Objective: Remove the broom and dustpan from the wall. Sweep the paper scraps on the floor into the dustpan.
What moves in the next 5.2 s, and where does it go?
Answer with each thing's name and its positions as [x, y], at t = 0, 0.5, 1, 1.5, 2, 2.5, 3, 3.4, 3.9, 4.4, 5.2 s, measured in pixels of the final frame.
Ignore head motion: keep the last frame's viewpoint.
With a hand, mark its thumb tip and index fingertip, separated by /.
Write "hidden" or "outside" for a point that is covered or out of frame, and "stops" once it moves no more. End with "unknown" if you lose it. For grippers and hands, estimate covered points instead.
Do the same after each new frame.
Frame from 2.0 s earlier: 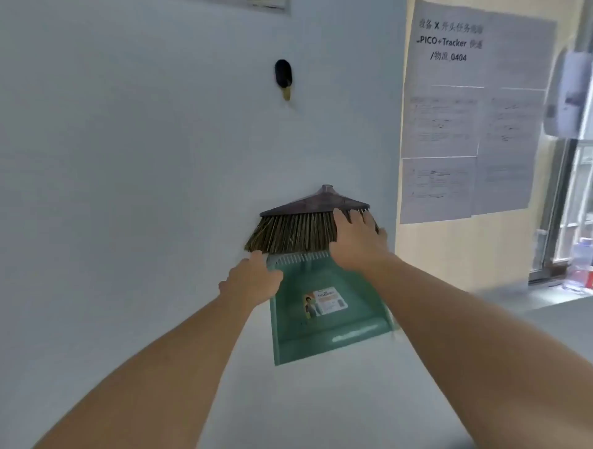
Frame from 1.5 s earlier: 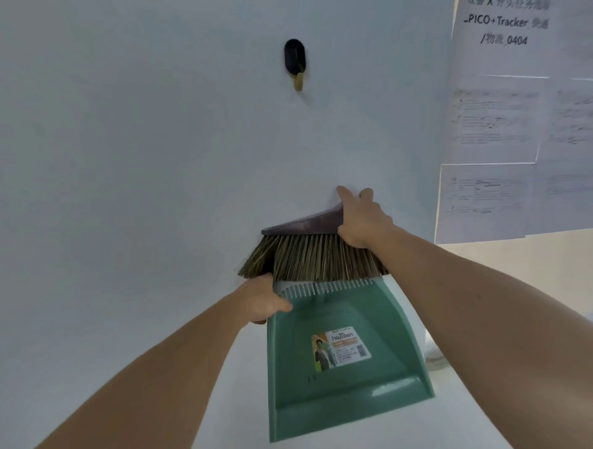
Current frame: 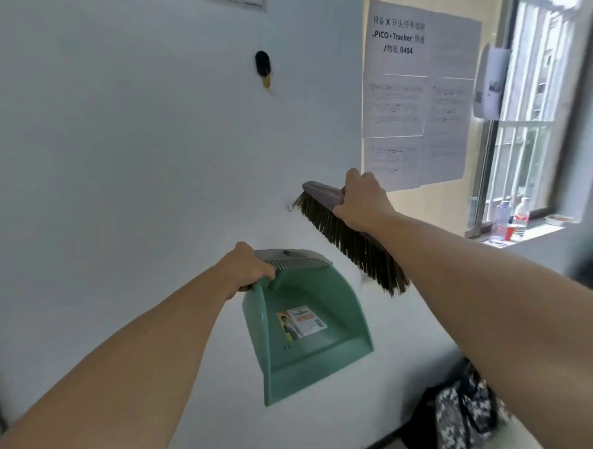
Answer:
brown hand broom head: [348, 230] [422, 301] outside outside outside outside outside outside outside outside outside
green dustpan: [302, 322] [343, 364] outside outside outside outside outside outside outside outside outside
left hand: [274, 277]/[257, 260] [327, 315]/[322, 313] outside outside outside outside outside outside outside outside outside
right hand: [339, 203]/[347, 188] [411, 266]/[419, 249] [576, 390]/[580, 374] outside outside outside outside outside outside outside outside

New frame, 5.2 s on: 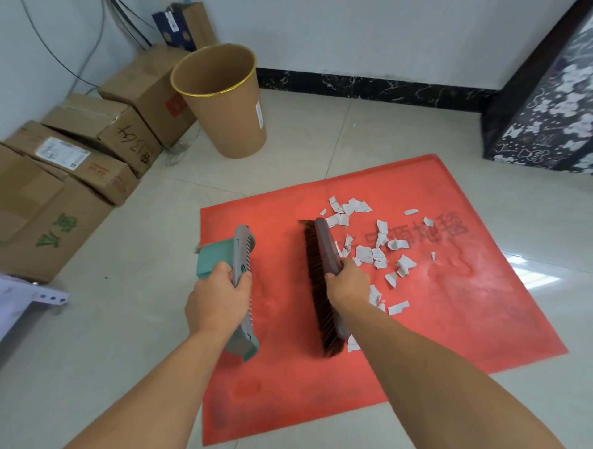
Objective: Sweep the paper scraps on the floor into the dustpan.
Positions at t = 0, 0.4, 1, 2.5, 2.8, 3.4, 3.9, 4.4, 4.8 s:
brown hand broom head: [325, 283] [286, 292] [329, 280] [342, 200] [347, 225] [388, 196] [367, 203] [364, 227] [392, 200]
green dustpan: [232, 289] [231, 288] [245, 268] [276, 233] [275, 235] [277, 235] stops
white paper scraps: [372, 252] [372, 252] [372, 252] [355, 243] [359, 248] [362, 250] [371, 249] [365, 255] [372, 255]
left hand: [245, 269]/[226, 288] [243, 272]/[224, 291] [256, 252]/[238, 267] [271, 225]/[257, 237] [269, 224]/[255, 238] [273, 222]/[259, 236] [281, 223]/[266, 237] stops
right hand: [333, 273]/[338, 268] [290, 280]/[297, 273] [335, 268]/[341, 264] [354, 208]/[343, 201] [358, 230]/[346, 219] [401, 200]/[395, 194] [375, 203]/[376, 199] [377, 229]/[367, 223] [399, 207]/[398, 198]

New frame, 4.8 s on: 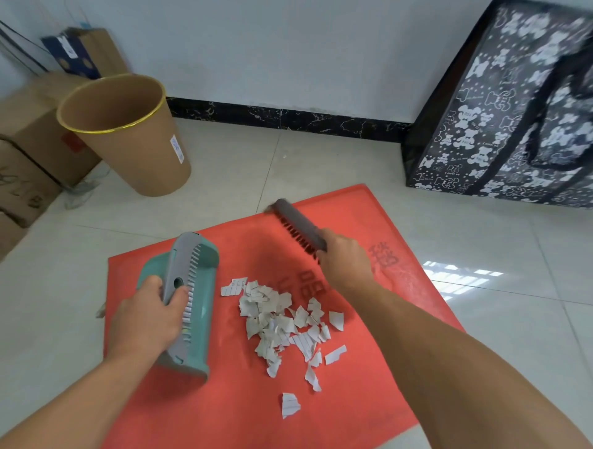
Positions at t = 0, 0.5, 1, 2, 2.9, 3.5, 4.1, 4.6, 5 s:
brown hand broom head: [315, 243] [366, 261] [321, 261] [370, 269] [341, 304] [321, 324] [287, 352] [329, 322] [306, 333]
green dustpan: [185, 302] [187, 300] [187, 301] [191, 301] [195, 304] [193, 311] [186, 312] [182, 313] [180, 314]
white paper scraps: [282, 324] [280, 324] [281, 322] [277, 327] [273, 328] [265, 335] [258, 328] [246, 322] [247, 321]
left hand: [182, 285]/[163, 306] [184, 284]/[164, 306] [183, 285]/[165, 305] [195, 283]/[175, 302] [205, 284]/[186, 298] [207, 285]/[191, 298] [199, 287]/[182, 300] [195, 286]/[179, 299] [188, 286]/[172, 300]
right hand: [323, 250]/[322, 240] [368, 265]/[372, 255] [327, 259]/[331, 252] [377, 279]/[378, 271] [350, 292]/[352, 288] [332, 312]/[336, 311] [275, 345]/[298, 340] [332, 317]/[343, 302] [306, 331]/[312, 313]

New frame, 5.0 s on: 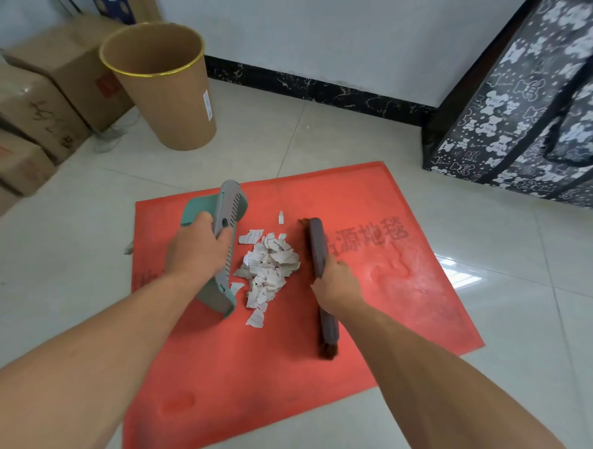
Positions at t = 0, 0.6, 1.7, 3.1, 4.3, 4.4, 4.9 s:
brown hand broom head: [322, 282] [337, 255] [297, 239] [239, 281] [263, 286] [257, 286] [287, 272]
green dustpan: [216, 246] [186, 251] [176, 264] [176, 282] [208, 292] [207, 291] [222, 288]
white paper scraps: [267, 268] [266, 266] [258, 266] [205, 284] [231, 287] stops
left hand: [225, 223]/[210, 234] [170, 225]/[147, 244] [163, 247]/[138, 265] [147, 288]/[130, 290] [174, 304]/[166, 303] [174, 302]/[167, 300] [189, 301]/[185, 299]
right hand: [322, 280]/[328, 266] [348, 245]/[349, 236] [315, 237]/[298, 227] [250, 272]/[251, 253] [267, 281]/[268, 264] [264, 279]/[264, 262] [294, 261]/[299, 245]

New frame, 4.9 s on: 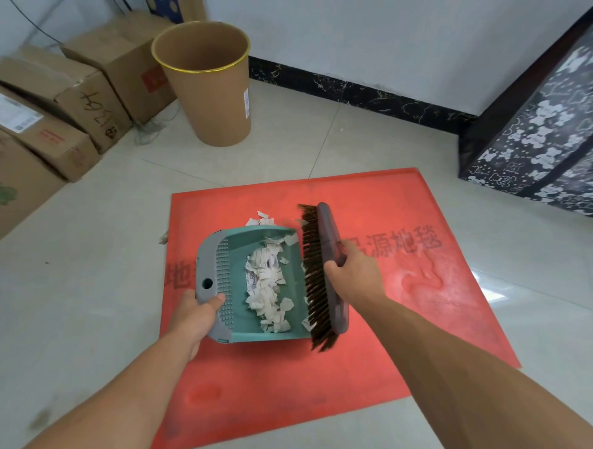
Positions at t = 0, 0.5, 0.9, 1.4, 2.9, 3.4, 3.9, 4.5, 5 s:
brown hand broom head: [323, 273] [315, 287] [335, 268] [330, 258] [309, 260] [262, 286] [321, 285] [264, 294] [316, 297]
green dustpan: [255, 284] [257, 279] [231, 278] [196, 270] [204, 289] [211, 287] [216, 301] [214, 309] [226, 305]
white paper scraps: [268, 282] [270, 281] [248, 274] [214, 267] [212, 292] [223, 290] [222, 303] [224, 312] [231, 309]
left hand: [223, 294]/[218, 292] [227, 288]/[217, 290] [195, 294]/[192, 293] [159, 283]/[157, 280] [165, 302]/[162, 300] [187, 302]/[186, 301] [177, 316]/[176, 314] [188, 324]/[190, 322] [188, 320]/[184, 318]
right hand: [332, 263]/[336, 247] [316, 282]/[319, 265] [342, 256]/[348, 246] [335, 249]/[338, 238] [313, 254]/[312, 236] [272, 274]/[270, 251] [324, 268]/[327, 252] [284, 286]/[280, 263] [322, 288]/[323, 268]

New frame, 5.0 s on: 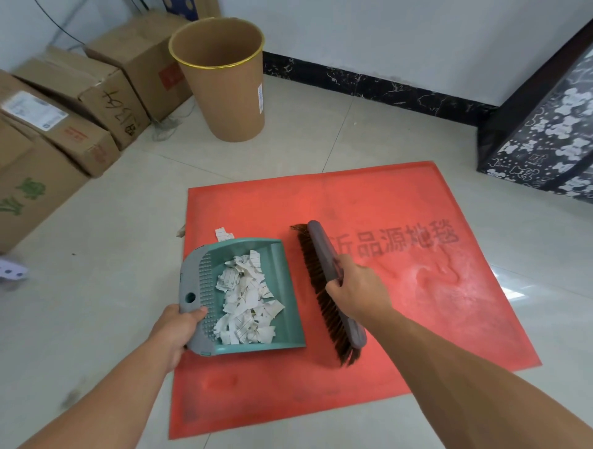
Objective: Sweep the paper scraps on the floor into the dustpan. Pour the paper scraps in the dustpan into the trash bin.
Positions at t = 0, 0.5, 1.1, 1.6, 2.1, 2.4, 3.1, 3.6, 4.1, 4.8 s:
brown hand broom head: [330, 289] [294, 265] [241, 273] [268, 249] [294, 258] [319, 209] hidden outside outside outside
green dustpan: [241, 296] [185, 280] [180, 272] [194, 278] [200, 256] [153, 192] hidden outside outside outside
white paper scraps: [246, 300] [193, 284] [191, 273] [201, 279] [209, 256] [164, 186] hidden outside outside outside
left hand: [205, 310]/[201, 308] [144, 301]/[146, 299] [147, 287]/[143, 287] [157, 300]/[161, 296] [163, 281]/[166, 278] [83, 236]/[92, 237] unknown
right hand: [336, 280]/[337, 261] [300, 256]/[302, 237] [244, 263]/[242, 245] [270, 242]/[273, 223] [299, 249]/[303, 229] [334, 198]/[343, 179] unknown

